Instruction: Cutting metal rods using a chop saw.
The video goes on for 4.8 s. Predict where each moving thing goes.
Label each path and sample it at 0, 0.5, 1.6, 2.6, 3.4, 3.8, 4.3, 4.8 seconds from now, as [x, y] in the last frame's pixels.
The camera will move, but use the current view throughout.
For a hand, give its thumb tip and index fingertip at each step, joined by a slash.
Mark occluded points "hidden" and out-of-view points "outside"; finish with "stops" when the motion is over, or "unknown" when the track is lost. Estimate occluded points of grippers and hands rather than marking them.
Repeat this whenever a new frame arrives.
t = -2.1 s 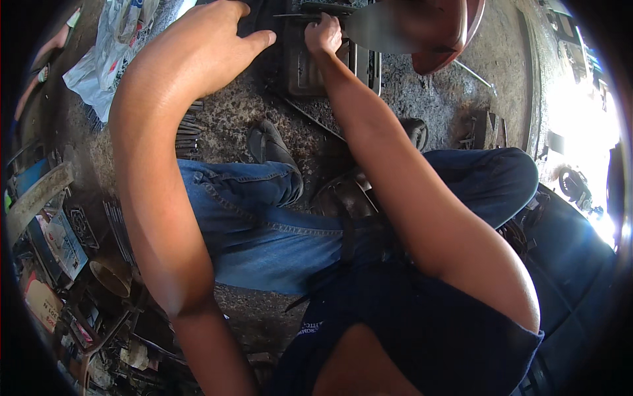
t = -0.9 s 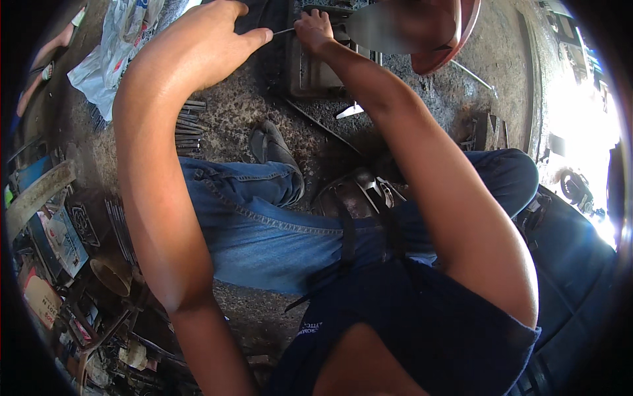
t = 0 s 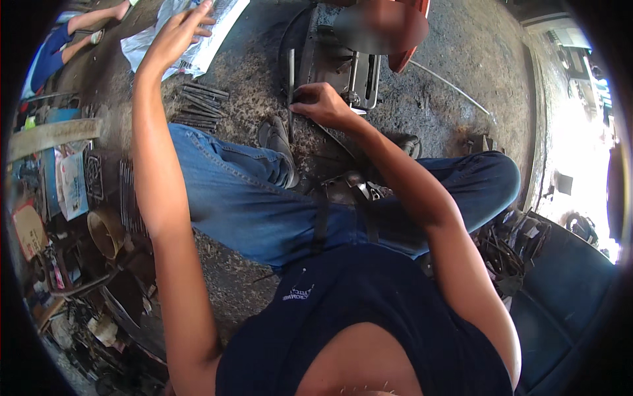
short dark metal rod: [292, 94] [413, 60] [437, 68] [435, 71] [437, 74] [437, 75] [437, 75] [421, 75]
left hand: [199, 9]/[207, 14] outside [321, 16]/outside [323, 14]/outside [326, 15]/outside [332, 17]/outside [333, 16]/outside unknown
right hand: [292, 110]/[293, 100] [420, 64]/[417, 52] [442, 76]/[440, 64] [434, 76]/[433, 64] [437, 72]/[432, 68] [436, 73]/[430, 68] [435, 72]/[429, 68] [404, 80]/[413, 73]

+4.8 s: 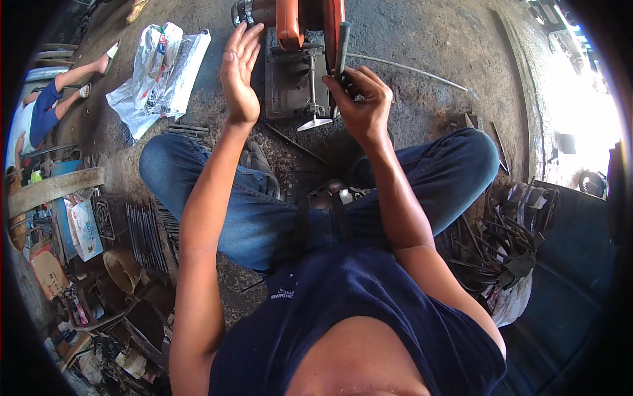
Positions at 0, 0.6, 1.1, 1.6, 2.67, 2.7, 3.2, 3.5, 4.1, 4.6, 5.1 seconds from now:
short dark metal rod: [339, 71] [339, 75] [302, 90] [221, 129] [192, 129] [190, 127] [185, 127] stops
right hand: [327, 82]/[336, 72] [327, 81]/[337, 76] [301, 101]/[307, 91] [226, 131]/[229, 123] [202, 131]/[203, 126] [205, 134]/[206, 129] [219, 113]/[220, 110] [201, 124]/[202, 122] stops

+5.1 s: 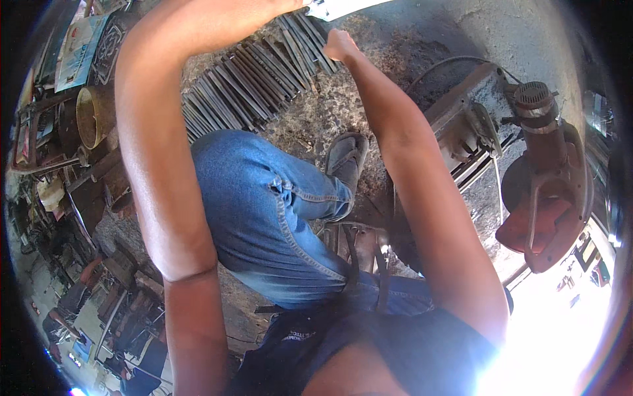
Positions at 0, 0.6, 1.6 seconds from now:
left hand: [336, 4]/outside outside [558, 153]/[553, 97]
right hand: [327, 48]/[329, 43] [327, 34]/[334, 33] [426, 216]/[426, 213]

